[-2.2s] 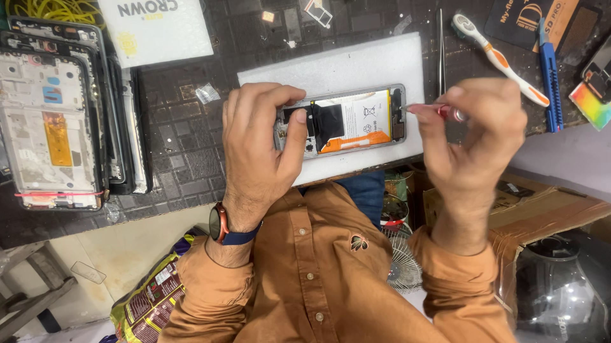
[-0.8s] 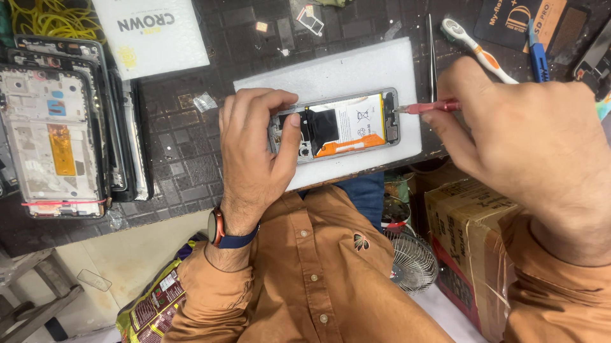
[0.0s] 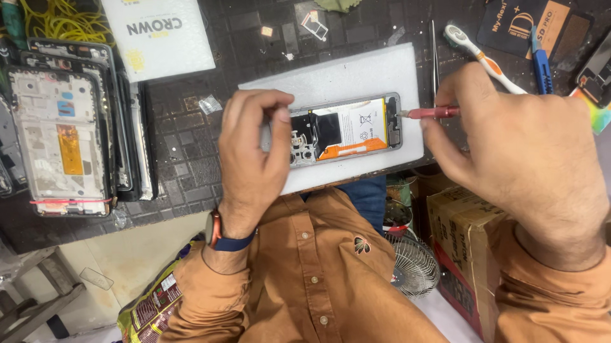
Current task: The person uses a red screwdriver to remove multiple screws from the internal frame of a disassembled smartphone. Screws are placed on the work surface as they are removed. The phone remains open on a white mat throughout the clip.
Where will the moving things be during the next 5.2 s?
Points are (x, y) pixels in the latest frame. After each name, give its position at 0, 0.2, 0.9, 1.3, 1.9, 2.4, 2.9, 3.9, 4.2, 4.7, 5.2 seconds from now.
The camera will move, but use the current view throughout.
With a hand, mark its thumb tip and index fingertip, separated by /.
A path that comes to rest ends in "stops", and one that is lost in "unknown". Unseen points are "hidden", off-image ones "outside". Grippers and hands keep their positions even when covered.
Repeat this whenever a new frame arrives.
red precision screwdriver: (439, 112) (440, 109) (447, 107) (449, 106) (446, 108) (446, 99) (439, 176) (423, 190) (416, 197) (479, 134) (450, 100)
left hand: (284, 111)/(283, 98) (254, 80)/(248, 68) (265, 52)/(254, 52) (247, 43)/(239, 40) (257, 54)/(246, 54) (276, 114)/(282, 113) (315, 156)/(330, 164) (334, 164)/(336, 172) (334, 161)/(337, 170) (297, 147)/(303, 131) (283, 125)/(276, 108)
right hand: (426, 119)/(462, 105) (428, 111)/(460, 98) (435, 107)/(463, 94) (432, 108)/(463, 94) (433, 114)/(460, 89) (418, 108)/(471, 72) (387, 167)/(532, 155) (369, 172)/(483, 191) (360, 177)/(479, 206) (432, 120)/(565, 136) (415, 85)/(521, 80)

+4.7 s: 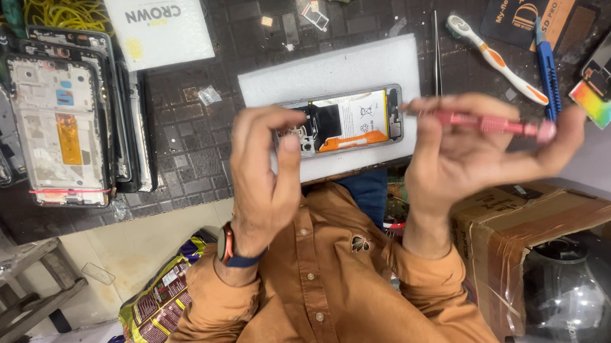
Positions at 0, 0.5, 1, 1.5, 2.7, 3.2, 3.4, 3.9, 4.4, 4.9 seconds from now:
red precision screwdriver: (479, 123) (450, 87) (440, 82) (444, 85) (453, 82) (437, 78) (436, 79) (434, 82) (437, 85) (437, 79)
left hand: (291, 135)/(297, 119) (277, 113)/(270, 96) (278, 112)/(273, 95) (281, 114)/(273, 95) (287, 117)/(280, 99) (287, 118)/(282, 99) (288, 119)/(281, 100) (284, 113)/(279, 96) (259, 42)/(246, 41) (256, 32)/(245, 38)
right hand: (431, 109)/(568, 124) (414, 73)/(524, 65) (400, 70)/(499, 40) (415, 86)/(448, 71) (429, 91)/(474, 71) (416, 87)/(464, 68) (422, 87)/(469, 71) (421, 91)/(463, 81) (416, 91)/(462, 85) (413, 85)/(442, 56)

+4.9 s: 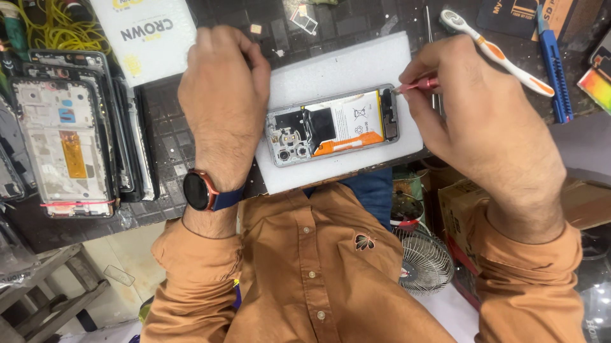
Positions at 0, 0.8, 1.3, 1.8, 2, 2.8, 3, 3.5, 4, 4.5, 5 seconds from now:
red precision screwdriver: (425, 84) (474, 116) (431, 198) (421, 198) (414, 209) (454, 149) (449, 153) (445, 156) (425, 160) (434, 142) (428, 145)
left hand: (250, 46)/(239, 52) (290, 152)/(311, 164) (319, 169)/(332, 183) (326, 169)/(334, 181) (327, 167)/(334, 180) (305, 150)/(305, 139) (276, 148)/(285, 139) (271, 150)/(283, 139) unknown
right hand: (402, 91)/(427, 62) (425, 114)/(576, 81) (377, 187)/(507, 187) (372, 182)/(487, 184) (365, 183)/(476, 205) (413, 138)/(504, 139) (410, 142)/(497, 139) (409, 144)/(486, 141) (396, 145)/(444, 142) (399, 138)/(421, 119) (422, 158)/(458, 144)

